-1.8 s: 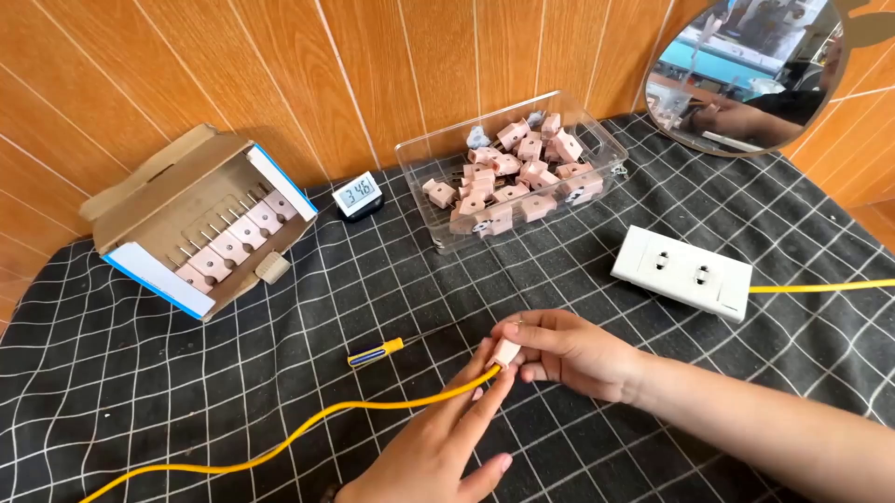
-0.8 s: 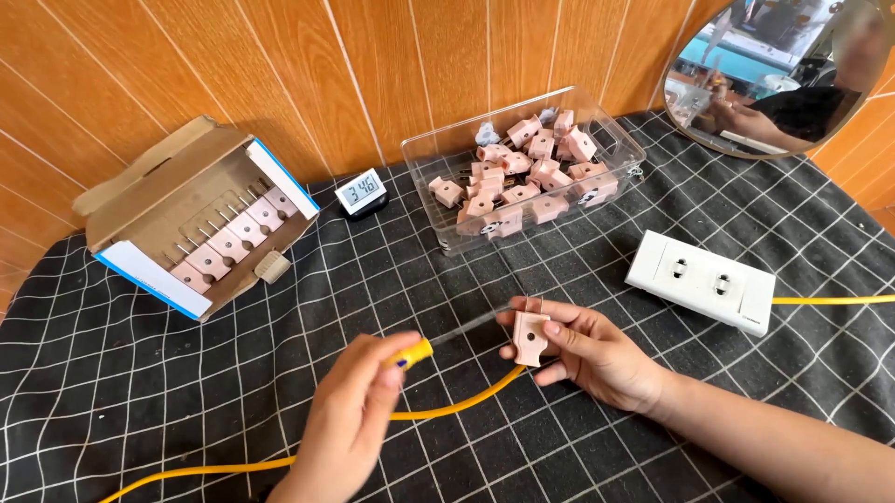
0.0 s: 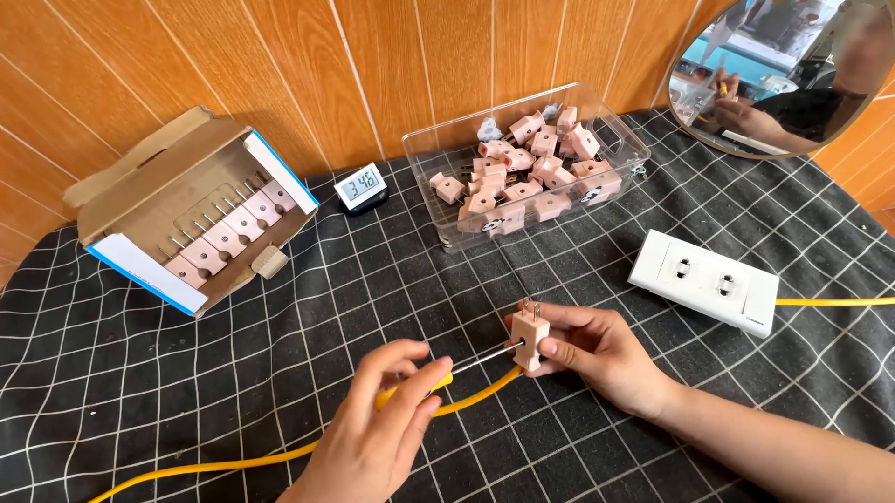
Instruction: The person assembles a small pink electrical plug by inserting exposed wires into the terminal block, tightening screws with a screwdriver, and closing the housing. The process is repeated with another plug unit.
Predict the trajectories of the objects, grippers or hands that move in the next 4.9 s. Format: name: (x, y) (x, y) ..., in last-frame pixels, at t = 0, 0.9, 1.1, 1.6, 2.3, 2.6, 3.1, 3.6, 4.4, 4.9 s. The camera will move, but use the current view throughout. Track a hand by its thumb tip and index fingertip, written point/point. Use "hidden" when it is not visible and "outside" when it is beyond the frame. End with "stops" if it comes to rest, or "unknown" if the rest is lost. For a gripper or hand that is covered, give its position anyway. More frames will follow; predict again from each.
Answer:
pink plug body: (529, 340) (536, 341) (530, 353) (532, 352) (530, 357) (533, 347) (530, 356) (527, 359) (531, 357) (541, 354)
yellow cable: (301, 451) (278, 459) (277, 461) (285, 461) (285, 462) (292, 458) (292, 460) (295, 463) (306, 466) (316, 463)
left hand: (430, 405)/(450, 364) (427, 389)/(441, 345) (413, 386)/(433, 377) (432, 399)/(437, 362) (416, 386)/(432, 372) (427, 389)/(440, 359) (416, 386)/(434, 373) (432, 393)/(436, 362) (435, 395)/(441, 373) (451, 406)/(451, 368)
right hand: (542, 347)/(521, 307) (550, 359)/(539, 309) (541, 374)/(526, 321) (542, 375)/(527, 320) (540, 379)/(523, 325) (543, 367)/(531, 316) (539, 372)/(522, 322) (536, 372)/(518, 326) (537, 368)/(517, 330) (538, 363)/(526, 337)

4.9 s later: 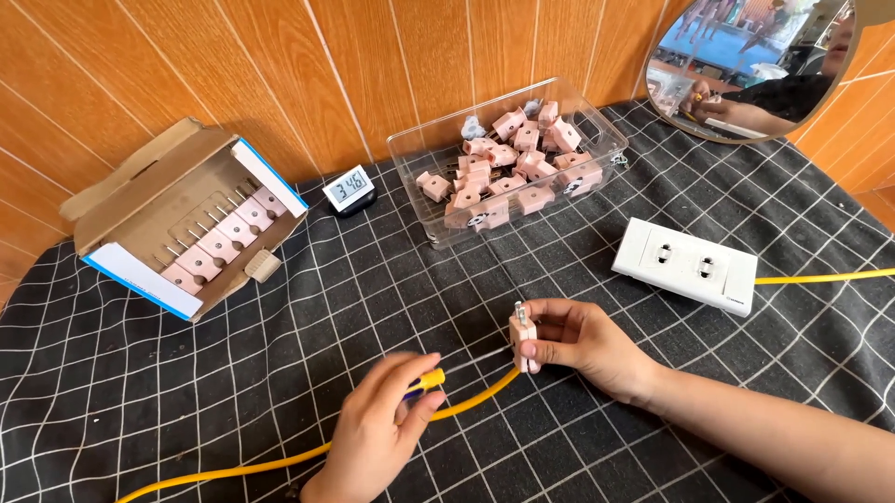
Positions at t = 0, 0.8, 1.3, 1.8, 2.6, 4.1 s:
yellow and blue screwdriver: (432, 379) (431, 385) (428, 375) (431, 375) (418, 364) (459, 430)
left hand: (438, 396)/(437, 360) (429, 395)/(433, 360) (427, 389)/(434, 348) (425, 387)/(434, 355) (404, 369)/(413, 329) (470, 417)/(462, 415)
right hand: (522, 350)/(511, 327) (525, 362)/(514, 336) (522, 362)/(513, 335) (522, 359)/(508, 332) (520, 354)/(512, 327) (533, 311)/(529, 284)

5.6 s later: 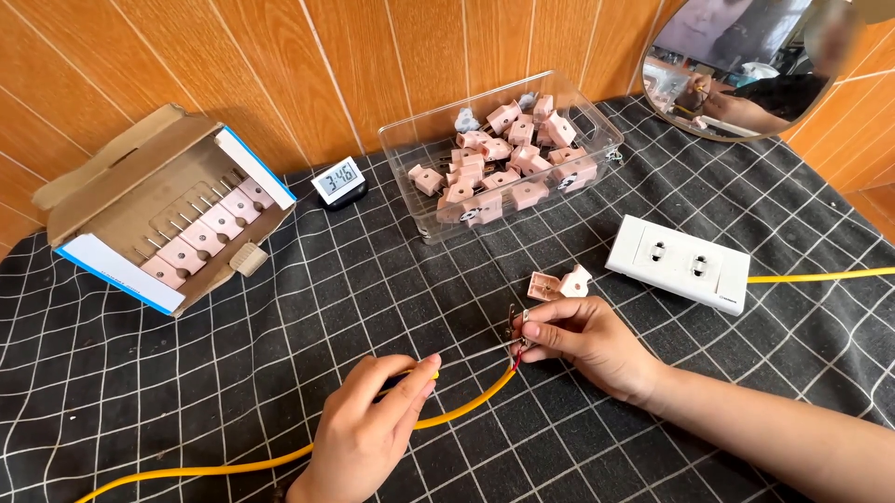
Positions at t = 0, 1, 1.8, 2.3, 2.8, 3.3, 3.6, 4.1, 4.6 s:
yellow and blue screwdriver: (435, 374) (433, 374) (453, 428) (453, 410) (419, 372) (406, 380) (430, 382) stops
metal plug prong: (513, 326) (516, 324) (502, 313) (485, 315) stops
metal plug prong: (526, 330) (524, 328) (514, 300) (522, 327) (522, 329) (519, 336) (518, 343) (522, 339) (517, 348)
left hand: (428, 380)/(437, 355) (426, 383)/(434, 362) (461, 412)/(445, 418) (471, 427)/(456, 390) (413, 373)/(422, 354) (421, 379)/(435, 367) (422, 389)/(435, 361) (416, 388)/(435, 373) (421, 379)/(430, 367)
right hand: (529, 331)/(518, 325) (527, 338)/(521, 332) (531, 320)/(515, 287) (529, 326)/(514, 324) (526, 331)/(515, 334) (524, 340)/(515, 341) (520, 350)/(515, 351) (527, 345)/(520, 340) (522, 359)/(514, 355)

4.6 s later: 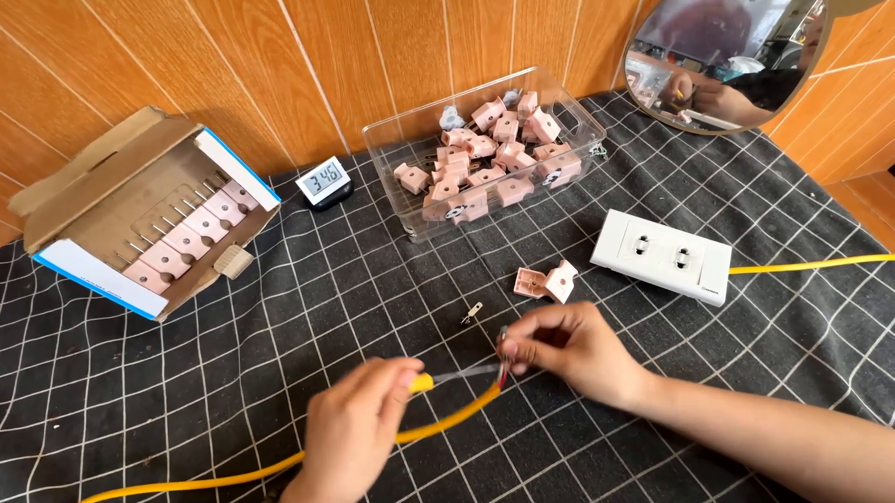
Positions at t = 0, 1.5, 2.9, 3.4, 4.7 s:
yellow and blue screwdriver: (421, 383) (454, 464) (419, 426) (437, 453) (439, 384)
pink plug body: (561, 281) (561, 281) (518, 357) (490, 427) (504, 350)
yellow cable: (294, 460) (302, 484) stops
metal plug prong: (503, 344) (493, 407) (470, 408) (488, 426) (485, 335)
left hand: (407, 377)/(417, 366) (464, 427)/(479, 405) (444, 406)/(452, 398) (465, 426)/(469, 420) (441, 399)/(436, 367)
right hand: (508, 354)/(500, 351) (496, 419)/(490, 412) (522, 308)/(481, 360) (488, 450)/(478, 456) (498, 364)/(481, 359)

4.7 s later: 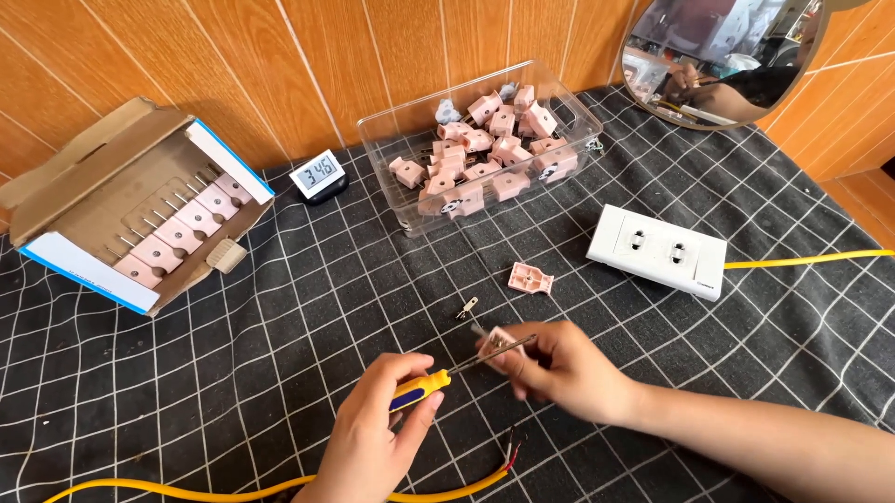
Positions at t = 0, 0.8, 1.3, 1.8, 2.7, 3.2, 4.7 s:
yellow and blue screwdriver: (435, 381) (425, 388) (430, 387) (439, 383) (398, 391) (416, 424) (436, 446)
pink plug body: (501, 348) (519, 324) (518, 327) (516, 329) (480, 353) (486, 397) (488, 401)
metal plug prong: (467, 307) (467, 307) (467, 307) (467, 307) (459, 338) (454, 357) (470, 399)
metal plug prong: (481, 333) (499, 310) (497, 312) (497, 315) (463, 346) (463, 394) hidden
left hand: (437, 397)/(432, 365) (420, 400)/(424, 374) (433, 407)/(421, 356) (440, 399)/(435, 375) (419, 379)/(421, 364) (398, 411)/(436, 363) (438, 404)/(457, 391)
right hand: (494, 361)/(477, 356) (503, 332)/(495, 337) (505, 337)/(521, 349) (505, 337)/(537, 358) (479, 364)/(476, 355) (487, 410)/(474, 401) (486, 391)/(478, 423)

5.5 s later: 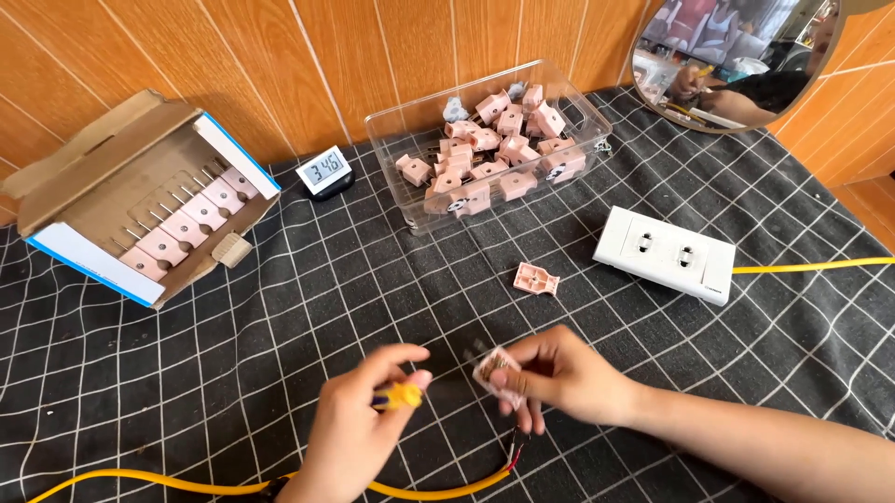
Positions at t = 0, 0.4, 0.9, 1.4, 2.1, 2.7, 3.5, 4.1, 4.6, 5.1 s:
yellow and blue screwdriver: (404, 397) (429, 375) (430, 379) (443, 387) (432, 377) (433, 381) (376, 357) stops
pink plug body: (499, 376) (522, 306) (521, 315) (519, 319) (516, 325) (517, 331) (509, 320) (496, 373) stops
pink plug cover: (536, 279) (536, 279) (536, 279) (536, 279) (536, 279) (536, 279) (491, 351) (475, 412) (469, 403) (463, 402)
metal plug prong: hidden hidden hidden (497, 305) (492, 312) (495, 317) hidden hidden (476, 359) (478, 352)
metal plug prong: hidden hidden hidden (507, 304) (501, 309) (503, 316) hidden hidden (483, 351) (489, 343)
left hand: (428, 385)/(427, 359) (433, 397)/(430, 354) (432, 394)/(427, 362) (440, 392)/(446, 407) (433, 372)/(429, 401) (435, 381)/(447, 377) (459, 403)/(464, 365) (462, 408)/(470, 411) (458, 404)/(460, 404) (449, 397)/(454, 393)
right hand: (491, 383)/(482, 396) (514, 316)/(511, 336) (513, 328)/(517, 340) (508, 331)/(525, 356) (503, 337)/(523, 360) (505, 342)/(520, 365) (499, 328)/(491, 339) (487, 375)/(471, 390) (499, 372)/(467, 391) (499, 370)/(469, 384)

